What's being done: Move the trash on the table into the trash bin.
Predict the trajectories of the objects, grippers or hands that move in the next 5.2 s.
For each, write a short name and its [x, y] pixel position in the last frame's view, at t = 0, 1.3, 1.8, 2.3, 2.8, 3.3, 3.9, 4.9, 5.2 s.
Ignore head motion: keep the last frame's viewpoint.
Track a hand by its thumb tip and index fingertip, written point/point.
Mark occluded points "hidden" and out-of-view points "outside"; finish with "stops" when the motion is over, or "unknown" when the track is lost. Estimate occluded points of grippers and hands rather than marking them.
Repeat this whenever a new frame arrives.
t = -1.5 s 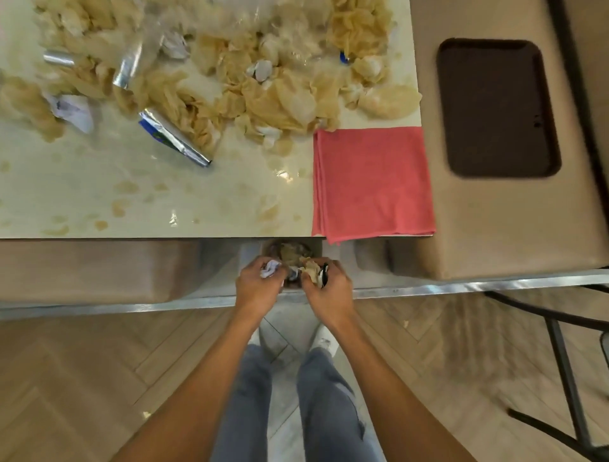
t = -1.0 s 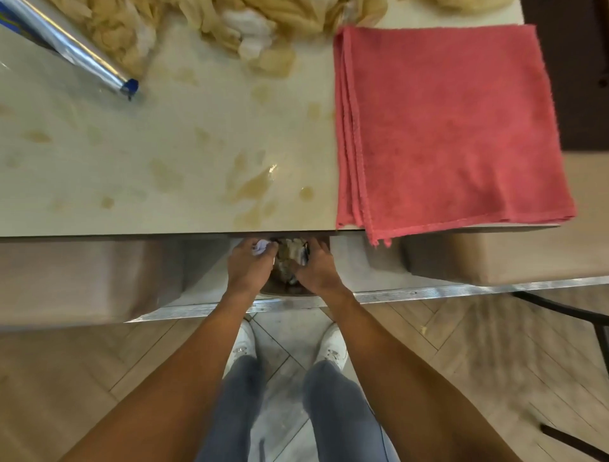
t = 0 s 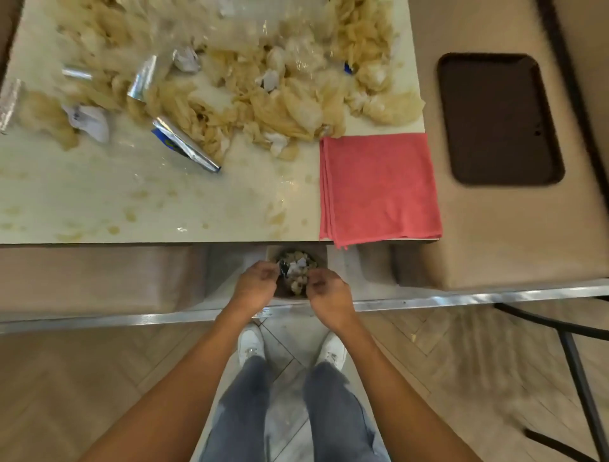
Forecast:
silver and blue foil wrapper: [186, 145] [186, 145] [179, 168] [170, 88] [121, 150] [120, 175] [124, 194] [136, 199] [127, 206]
large wad of brown-stained tissue: [203, 124] [203, 124] [203, 124] [203, 124] [203, 124] [203, 124] [196, 140] [136, 156] [148, 177]
left hand: [275, 273]/[282, 271] [33, 137]/[48, 127] [71, 137]/[88, 126] [52, 99]/[85, 107] [27, 75]/[92, 95] [41, 106]/[84, 125] [85, 129]/[87, 149] [85, 119]/[92, 150] [75, 131]/[87, 149]
right hand: [312, 288]/[307, 276] [114, 176]/[163, 141] [165, 178]/[162, 160] [127, 74]/[125, 45] [75, 140]/[47, 114] [85, 162]/[34, 149] [175, 155]/[174, 136] [64, 181]/[34, 161] [129, 173]/[86, 165]

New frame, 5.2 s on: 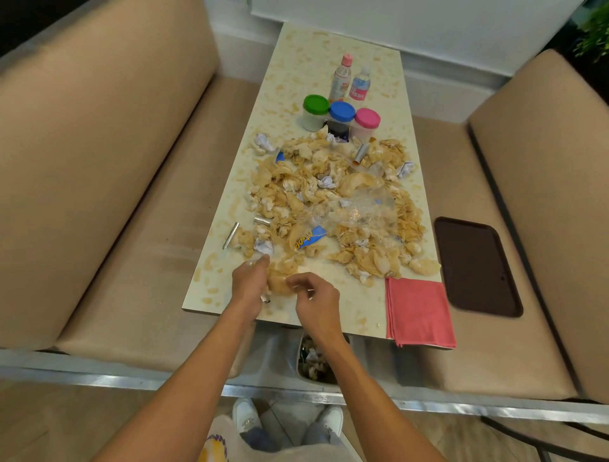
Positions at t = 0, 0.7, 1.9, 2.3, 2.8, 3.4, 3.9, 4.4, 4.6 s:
silver and blue foil wrapper: [265, 296] [251, 291] [253, 295] [254, 294] [256, 290] [264, 291] [273, 300] [271, 311] [254, 299]
large wad of brown-stained tissue: [279, 280] [264, 277] [261, 278] [262, 274] [262, 272] [270, 274] [276, 278] [275, 288] [256, 278]
small brown-stained tissue scrap: [313, 251] [313, 251] [313, 251] [313, 251] [314, 249] [283, 264] [278, 273] [274, 284] [256, 275]
left hand: [269, 257]/[271, 267] [249, 254]/[250, 255] [253, 255]/[253, 261] [255, 253]/[256, 256] [272, 248]/[264, 255] [274, 260]/[271, 258] [274, 263]/[273, 268] [269, 269]/[267, 276] [257, 261]/[252, 265]
right hand: [305, 288]/[289, 282] [291, 277]/[284, 268] [291, 281]/[280, 265] [300, 278]/[292, 271] [315, 259]/[309, 253] [286, 264]/[286, 259] [282, 277]/[281, 272] [283, 290]/[275, 280] [266, 279]/[258, 269]

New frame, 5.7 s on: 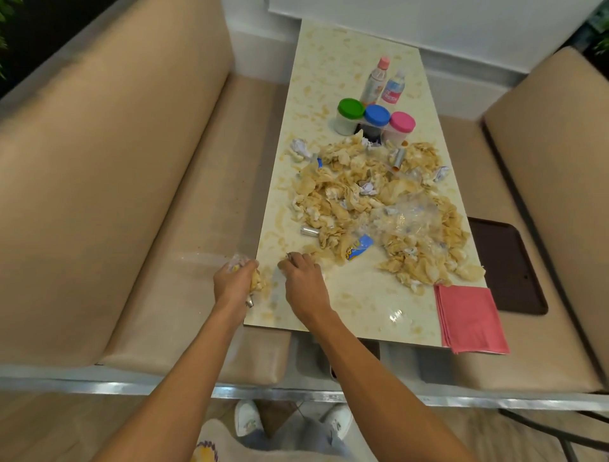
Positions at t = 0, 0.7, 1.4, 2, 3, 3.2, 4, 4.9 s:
silver and blue foil wrapper: [249, 300] [267, 309] [263, 312] [267, 315] hidden hidden hidden hidden
large wad of brown-stained tissue: [255, 281] [276, 290] [273, 292] [276, 296] [287, 315] [317, 327] [413, 398] [354, 360]
thin silver foil strip: [289, 257] hidden hidden hidden [322, 291] [364, 306] hidden hidden
crumpled brown-stained tissue: [315, 253] [315, 253] [320, 248] [330, 259] [315, 310] [352, 323] [446, 392] [367, 358]
crumpled white paper: [314, 263] [314, 263] [314, 263] [314, 263] [303, 310] [334, 325] [419, 388] [358, 355]
left hand: [258, 264]/[252, 267] [276, 270]/[269, 268] [271, 274]/[266, 272] [275, 278]/[272, 278] [285, 289]/[284, 290] [311, 298]/[310, 299] [408, 376]/[408, 376] [349, 347]/[345, 347]
right hand: [300, 283]/[285, 268] [332, 267]/[327, 241] [319, 252]/[313, 247] [320, 266]/[319, 259] [309, 316]/[304, 305] [333, 324]/[334, 316] [422, 388]/[424, 381] [365, 360]/[362, 353]

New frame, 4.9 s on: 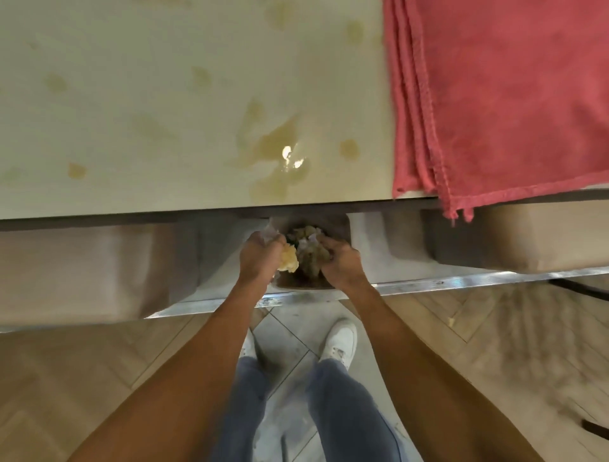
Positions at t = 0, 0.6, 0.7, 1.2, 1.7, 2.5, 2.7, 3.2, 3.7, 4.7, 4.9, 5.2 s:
large wad of brown-stained tissue: [287, 257] [319, 255] [319, 255] hidden hidden hidden hidden hidden hidden hidden hidden hidden
left hand: [280, 238]/[277, 238] [312, 235]/[309, 251] [309, 239]/[310, 253] [308, 298]/[318, 275] unknown
right hand: [317, 254]/[315, 242] [352, 260]/[339, 253] [352, 263]/[340, 256] [369, 322]/[343, 301] unknown

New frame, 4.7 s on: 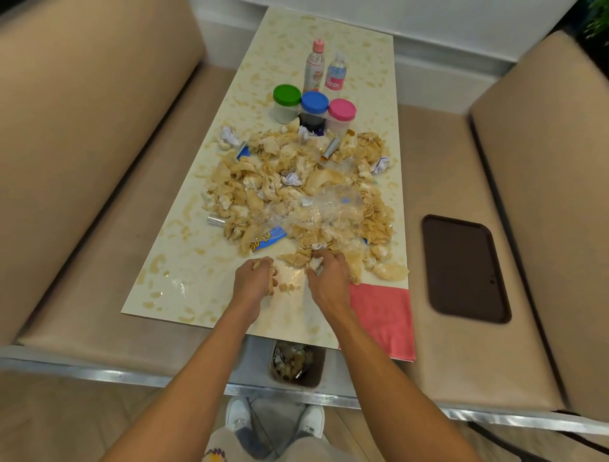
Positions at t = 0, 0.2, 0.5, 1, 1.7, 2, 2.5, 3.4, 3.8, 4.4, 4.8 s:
crumpled brown-stained tissue: [271, 274] [272, 276] [278, 281] [267, 286] [277, 290] [272, 294] [264, 300] [277, 295] [291, 296] [303, 298] [304, 299]
stained tissue with white paper scrap: [304, 256] [298, 261] [294, 267] [283, 266] [290, 272] [284, 281] [266, 283] [282, 278] [296, 279] [306, 282] [308, 282]
bunch of yellowish soggy tissues: [383, 268] [383, 268] [383, 268] [383, 268] [383, 268] [383, 268] [383, 268] [379, 267] [378, 266] [379, 259] [371, 258]
left hand: [269, 260]/[271, 265] [269, 257]/[271, 262] [275, 261]/[279, 266] [263, 262]/[264, 264] [271, 263]/[274, 268] [280, 259]/[287, 270] [266, 271]/[269, 274] [290, 259]/[283, 270] [301, 261]/[299, 270] [311, 264]/[309, 272] [313, 264]/[311, 273]
right hand: [309, 270]/[314, 254] [311, 282]/[310, 267] [305, 290]/[304, 273] [276, 275]/[289, 255] [291, 285]/[293, 271] [276, 293]/[276, 273] [280, 313]/[271, 282] [342, 279]/[345, 267] [364, 270]/[360, 259] [375, 266]/[393, 250] [363, 266]/[372, 251]

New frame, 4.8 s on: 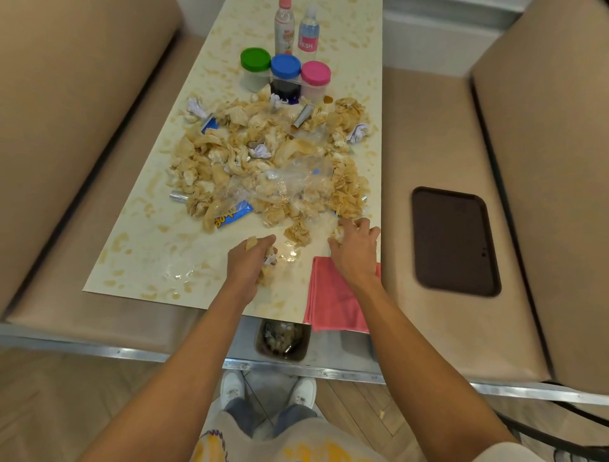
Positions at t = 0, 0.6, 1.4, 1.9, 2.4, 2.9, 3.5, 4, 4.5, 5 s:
crumpled brown-stained tissue: [265, 274] [271, 283] [244, 373] [257, 368] [264, 345] [278, 334] [284, 339] hidden hidden hidden
stained tissue with white paper scrap: [270, 256] [278, 267] hidden hidden [267, 335] [281, 325] [285, 331] hidden hidden hidden
bunch of yellowish soggy tissues: [343, 231] [347, 243] [280, 359] [292, 352] [291, 327] [289, 337] [289, 337] hidden hidden hidden
left hand: [275, 238]/[273, 248] [281, 246]/[280, 255] [258, 336]/[255, 348] [265, 341]/[265, 344] [265, 323]/[265, 327] [281, 317]/[275, 317] [273, 340]/[276, 336] [267, 343]/[273, 336] [261, 264]/[266, 257] [241, 230]/[249, 225]
right hand: [332, 239]/[343, 224] [337, 246]/[336, 235] [268, 356]/[273, 348] [283, 354]/[286, 345] [288, 331]/[290, 322] [303, 343]/[300, 334] [301, 348]/[296, 341] [295, 359]/[285, 352] [299, 265]/[292, 249] [298, 242]/[293, 229]

